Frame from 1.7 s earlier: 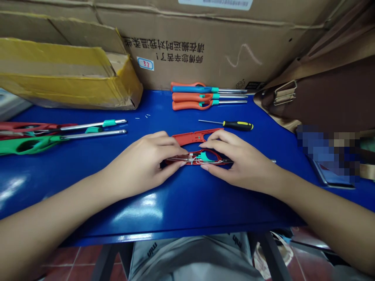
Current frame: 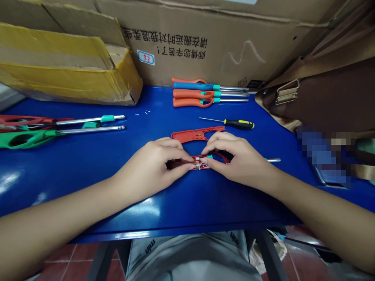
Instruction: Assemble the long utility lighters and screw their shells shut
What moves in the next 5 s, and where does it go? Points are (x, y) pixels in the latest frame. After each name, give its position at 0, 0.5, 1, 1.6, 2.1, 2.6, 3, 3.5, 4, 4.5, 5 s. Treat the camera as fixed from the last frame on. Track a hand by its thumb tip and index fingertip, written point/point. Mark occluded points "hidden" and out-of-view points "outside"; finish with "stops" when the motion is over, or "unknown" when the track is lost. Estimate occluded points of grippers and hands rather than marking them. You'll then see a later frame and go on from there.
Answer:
red long utility lighter: (203, 162) (202, 163) (202, 164) (202, 165) (203, 167) (203, 167) (204, 166) (201, 166) (203, 165) (203, 157) (200, 152)
left hand: (195, 166)/(198, 165) (194, 166)/(196, 166) (193, 167)/(196, 166) (194, 167)/(195, 165) (195, 169)/(197, 168) (195, 169)/(197, 168) (195, 169)/(196, 168) (195, 170)/(196, 169) (195, 170)/(197, 168) (189, 161)/(193, 160) (181, 147)/(187, 146)
right hand: (204, 159)/(203, 159) (206, 165)/(202, 165) (208, 165)/(203, 166) (211, 170)/(201, 168) (212, 171)/(203, 171) (207, 170)/(205, 170) (208, 169)/(206, 167) (209, 170)/(205, 171) (211, 168)/(211, 174) (213, 155)/(206, 150) (209, 149)/(206, 144)

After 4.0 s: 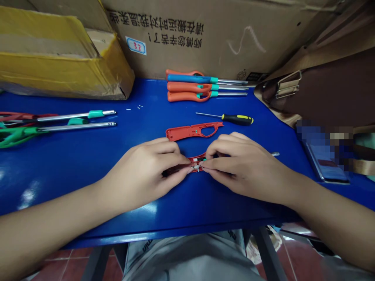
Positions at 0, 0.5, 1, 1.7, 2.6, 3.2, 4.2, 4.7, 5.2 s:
red long utility lighter: (200, 163) (199, 154) (197, 149) (197, 148) (201, 148) stops
left hand: (191, 169)/(193, 167) (184, 160)/(188, 158) (176, 145)/(182, 144) (161, 141)/(177, 139) (186, 164)/(204, 154) (188, 166)/(201, 155) (182, 152)/(184, 153) (181, 152)/(184, 152) (180, 148)/(183, 142)
right hand: (208, 167)/(208, 173) (210, 152)/(203, 147) (206, 146)/(203, 141) (219, 137)/(212, 133) (214, 150)/(212, 153) (214, 150)/(211, 154) (215, 149)/(214, 150) (214, 156)/(202, 155) (221, 138)/(210, 136)

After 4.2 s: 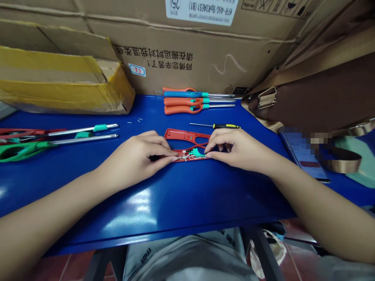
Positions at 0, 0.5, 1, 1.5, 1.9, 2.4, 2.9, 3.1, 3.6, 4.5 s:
red lighter shell half: (187, 136) (187, 136) (188, 136) (190, 134) (190, 148) (187, 155) (186, 156) (186, 156) (187, 153) hidden
left hand: (178, 158)/(180, 160) (177, 159)/(179, 159) (176, 155)/(179, 150) (172, 148)/(181, 130) (177, 162)/(179, 144) (173, 165)/(176, 153) (173, 164)/(177, 156) (174, 164)/(174, 157) (177, 162)/(179, 158) (180, 141)/(181, 154)
right hand: (207, 155)/(206, 156) (206, 161)/(195, 160) (211, 145)/(203, 143) (211, 135)/(211, 138) (204, 152)/(201, 140) (201, 161)/(197, 148) (200, 162)/(193, 150) (200, 162)/(194, 150) (203, 159)/(203, 160) (201, 170)/(190, 147)

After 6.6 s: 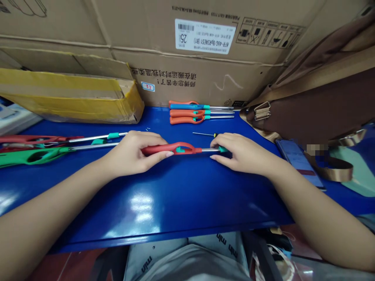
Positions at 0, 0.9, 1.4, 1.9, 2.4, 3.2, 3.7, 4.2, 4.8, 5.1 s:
red long utility lighter: (179, 149) (188, 157) (186, 158) (186, 159) (192, 159) (188, 162) (192, 164) (194, 162) (205, 162) (209, 169)
black and yellow screwdriver: (214, 135) (214, 135) (214, 135) (214, 135) (214, 135) (213, 135) (173, 132) (170, 122) (214, 131) (215, 139)
small silver screw: (148, 128) (148, 128) (148, 128) (148, 128) (148, 128) (148, 128) (148, 128) (148, 120) (181, 147) (187, 162)
left hand: (173, 155)/(169, 156) (185, 159)/(174, 170) (184, 161)/(173, 172) (184, 160)/(175, 171) (183, 164)/(186, 160) (174, 172)/(175, 164) (176, 172)/(180, 165) (178, 171)/(179, 160) (185, 175)/(190, 162) (189, 183)/(195, 166)
right hand: (213, 156)/(211, 151) (209, 161)/(208, 162) (210, 160)/(213, 166) (209, 160)/(211, 165) (210, 159)/(212, 161) (217, 138)/(217, 138) (179, 135)/(179, 134) (175, 125)/(179, 125) (216, 116)/(223, 129) (218, 120)/(222, 134)

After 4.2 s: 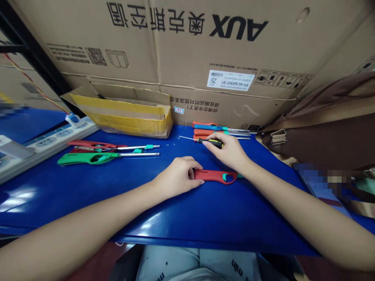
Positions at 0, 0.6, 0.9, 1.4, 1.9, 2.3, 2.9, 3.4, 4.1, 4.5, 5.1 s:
red long utility lighter: (218, 176) (227, 177) (232, 184) stops
black and yellow screwdriver: (205, 141) (242, 152) (242, 158) (243, 161) (242, 161) (239, 160) (243, 159) (248, 159) (249, 160) (249, 161) (248, 167)
small silver screw: (179, 137) (208, 161) (211, 175) (212, 181) (211, 181) (203, 170) (206, 161) (210, 173) (211, 175) (211, 176) (210, 181)
left hand: (202, 182)/(204, 173) (208, 187)/(213, 176) (213, 195)/(218, 180) (210, 179)/(216, 177) (213, 181)/(215, 182) (210, 164)/(210, 164) (204, 160)/(208, 161) (211, 177)/(215, 172) (213, 176)/(214, 180) (212, 178)/(213, 180) (209, 183)/(211, 187)
right hand: (204, 143)/(206, 143) (242, 139)/(246, 150) (241, 142)/(244, 154) (242, 144)/(246, 155) (241, 146)/(246, 157) (241, 148)/(240, 157) (245, 149)/(242, 155) (251, 145)/(249, 155) (251, 146)/(251, 157) (250, 146)/(251, 159) (246, 152)/(245, 166)

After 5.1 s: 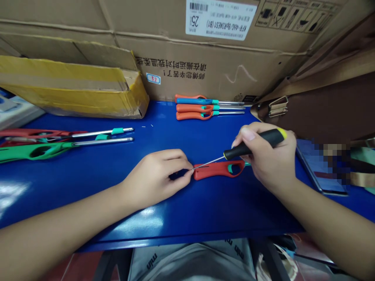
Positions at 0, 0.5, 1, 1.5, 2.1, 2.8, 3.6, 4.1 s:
black and yellow screwdriver: (241, 149) (244, 158) (242, 148) (243, 143) (236, 148) (233, 149) (232, 152) (232, 152)
small silver screw: (194, 169) (196, 171) (198, 171) (202, 175) (202, 179) stops
left hand: (192, 172)/(195, 175) (193, 174)/(197, 176) (193, 174)/(199, 174) (201, 181)/(206, 163) (206, 189)/(207, 174) stops
right hand: (239, 128)/(236, 149) (239, 150)/(231, 161) (244, 158)/(246, 126) (245, 148)/(247, 120) (231, 153)/(230, 126) (224, 160)/(226, 132) (224, 167)/(248, 117) (231, 164)/(247, 123)

